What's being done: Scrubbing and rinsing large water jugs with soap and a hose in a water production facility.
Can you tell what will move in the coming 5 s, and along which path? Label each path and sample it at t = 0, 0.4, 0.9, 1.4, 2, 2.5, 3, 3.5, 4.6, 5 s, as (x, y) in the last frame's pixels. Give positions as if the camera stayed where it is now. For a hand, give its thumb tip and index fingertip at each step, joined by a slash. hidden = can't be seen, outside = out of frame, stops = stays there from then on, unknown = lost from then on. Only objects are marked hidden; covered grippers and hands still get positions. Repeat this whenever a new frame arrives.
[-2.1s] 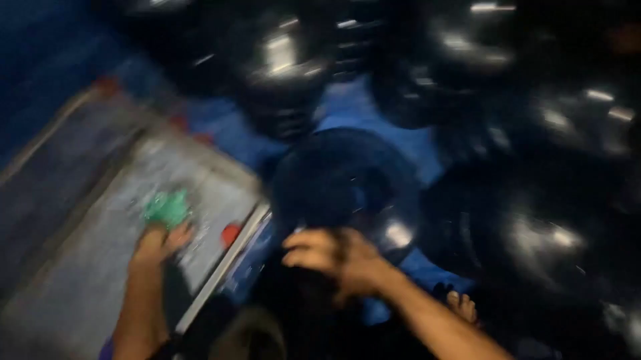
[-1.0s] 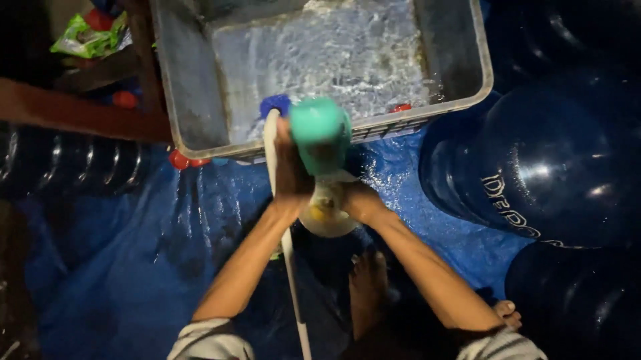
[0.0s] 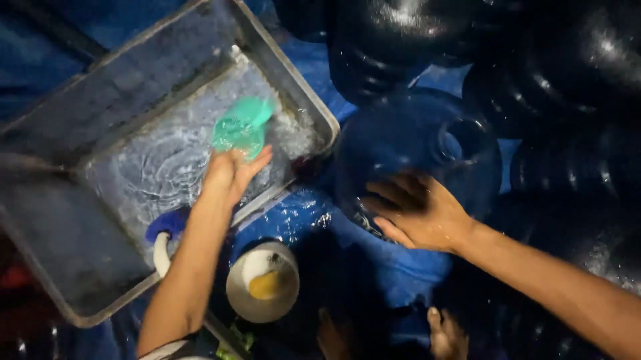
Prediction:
teal plastic mug: (241, 130) (323, 112) (227, 244) (264, 154) stops
yellow scrub sponge: (264, 285) (264, 285) (264, 285) (279, 271) (267, 266) (263, 255) (272, 279) (269, 263) (256, 240) (265, 253)
left hand: (240, 156)/(237, 133) (334, 171)/(287, 115) (222, 272)/(193, 256) (271, 257)/(261, 259) (264, 257)/(251, 242) (247, 243)/(252, 259) (268, 270)/(273, 273) (274, 265)/(267, 274) (269, 237)/(254, 242) (281, 251)/(279, 247)
right hand: (380, 221)/(371, 202) (351, 207)/(340, 198) (332, 214)/(329, 192) (331, 226)/(327, 198) (509, 200)/(507, 181) (447, 193)/(496, 159) (449, 205)/(497, 168) (448, 204)/(487, 168) (451, 207)/(492, 170) (457, 214)/(499, 177)

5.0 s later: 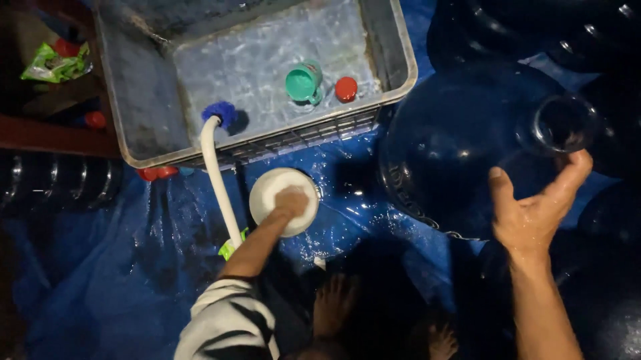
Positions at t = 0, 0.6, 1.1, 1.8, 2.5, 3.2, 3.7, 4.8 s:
large blue water jug: (479, 150) (479, 150) (479, 150) (479, 150) (479, 150) (479, 150) (479, 150) (465, 162)
yellow scrub sponge: (291, 192) (297, 213) (295, 209) (292, 203) (296, 200) hidden hidden hidden
green soap packet: (231, 246) (231, 246) (231, 246) (247, 257) (264, 171) stops
left hand: (306, 196)/(306, 194) (302, 202)/(292, 203) (305, 214)/(302, 210) (238, 233)/(234, 232) (289, 205)/(289, 192) (303, 210)/(293, 200) (299, 221)/(294, 204) (305, 202)/(296, 187)
right hand: (496, 172)/(560, 135) (504, 170)/(566, 133) (497, 174)/(559, 136) (525, 169)/(517, 166) (506, 164)/(570, 135) (498, 168)/(543, 152) (489, 162)/(557, 114) (492, 138)/(538, 116)

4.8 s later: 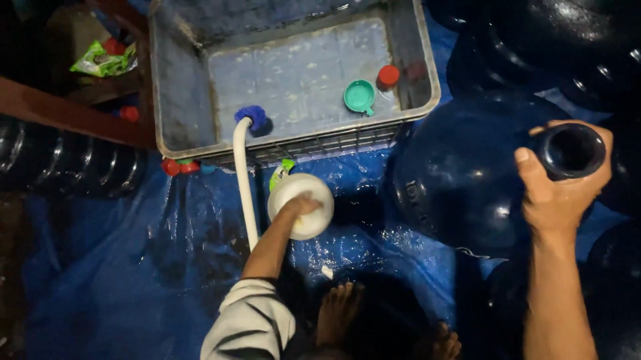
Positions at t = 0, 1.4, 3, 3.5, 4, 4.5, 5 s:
large blue water jug: (486, 175) (493, 174) (515, 196) (532, 201) (524, 191) (518, 185) (531, 174)
yellow scrub sponge: hidden (311, 233) (451, 180) (484, 132) (480, 126) (476, 155) (471, 185)
left hand: (322, 208)/(314, 194) (315, 216)/(311, 215) (477, 196)/(501, 150) (527, 168)/(551, 122) (519, 163)/(536, 111) (516, 182)/(548, 143) (509, 199)/(492, 156)
right hand: (514, 148)/(560, 129) (520, 143)/(572, 121) (548, 182)/(586, 169) (587, 182)/(623, 171) (576, 176)/(610, 167) (610, 161)/(637, 154) outside

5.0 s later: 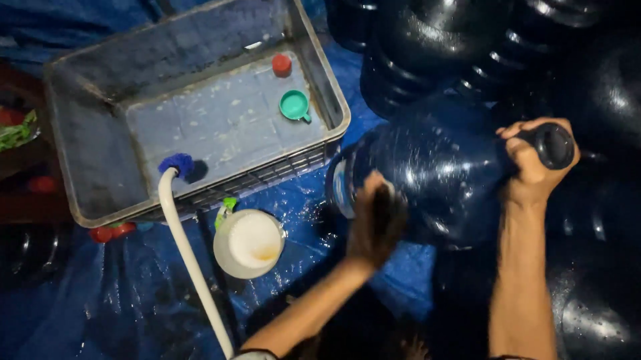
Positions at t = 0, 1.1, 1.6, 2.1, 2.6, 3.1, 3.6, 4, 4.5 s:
large blue water jug: (431, 175) (401, 187) (396, 198) (402, 196) (408, 201) (399, 215) (422, 204) (429, 204) (425, 226)
yellow scrub sponge: (386, 195) (375, 117) hidden hidden hidden hidden (376, 204) (371, 216) (363, 232)
left hand: (400, 206)/(380, 171) (392, 145)/(380, 101) (366, 182)/(363, 167) (367, 224)/(380, 195) (379, 231)/(383, 201) (378, 246)/(388, 209) (390, 224)/(396, 207) (397, 246)/(395, 204) (379, 247)/(364, 208)
right hand: (510, 150)/(523, 133) (427, 179)/(448, 160) (386, 192)/(395, 179) (395, 186)/(427, 161) (407, 192)/(437, 179) (422, 223)/(444, 200) (507, 195)/(523, 177) (518, 192)/(534, 173) (476, 221)/(496, 196)

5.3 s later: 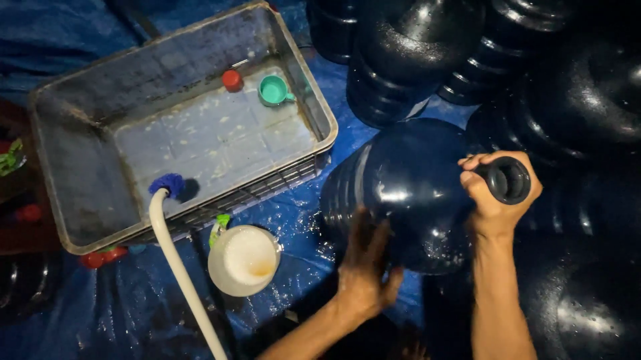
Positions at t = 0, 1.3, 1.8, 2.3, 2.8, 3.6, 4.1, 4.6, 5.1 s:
large blue water jug: (413, 196) (409, 174) (417, 208) (412, 211) (400, 227) (400, 198) (396, 219) (395, 224) (384, 224)
yellow scrub sponge: hidden hidden (375, 201) (369, 193) (363, 176) hidden hidden (355, 201) (353, 192)
left hand: (387, 252)/(372, 208) (430, 261)/(447, 235) (383, 218)/(386, 183) (380, 210)/(379, 173) (368, 197)/(362, 159) (387, 258)/(368, 221) (369, 256)/(340, 218) (362, 213)/(359, 181) (385, 201)/(383, 171)
right hand: (465, 179)/(484, 164) (465, 155)/(489, 146) (399, 248)/(413, 232) (407, 230)/(431, 220) (391, 258)/(404, 239) (465, 187)/(488, 175) (466, 204)/(489, 189) (465, 216)/(481, 198) (437, 204)/(459, 194)

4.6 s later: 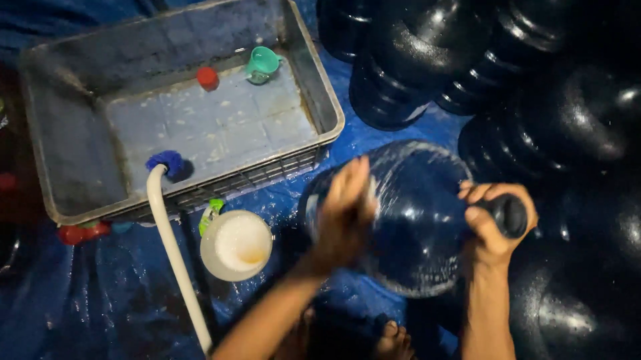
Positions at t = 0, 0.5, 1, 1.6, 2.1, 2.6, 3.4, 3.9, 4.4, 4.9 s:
large blue water jug: (401, 217) (391, 215) (413, 216) (433, 200) (413, 205) (409, 208) (412, 217) (407, 200) (416, 202) (409, 220)
yellow scrub sponge: (367, 189) (366, 180) (365, 171) (375, 195) (366, 192) (356, 189) (360, 182) (357, 179) (351, 193) (342, 184)
left hand: (372, 202)/(373, 170) (396, 192)/(397, 163) (369, 189)/(367, 151) (383, 223)/(379, 187) (382, 185)/(393, 145) (367, 220)/(355, 163) (366, 198)/(357, 164) (368, 199)/(350, 164) (366, 213)/(350, 180) (355, 201)/(336, 166)
right hand: (469, 214)/(487, 198) (445, 200)/(466, 192) (392, 232)/(414, 208) (411, 225)/(436, 199) (402, 239)/(420, 216) (470, 222)/(497, 203) (521, 208)/(530, 187) (529, 183)/(534, 172) (516, 218)/(535, 191) (504, 227)/(521, 201)

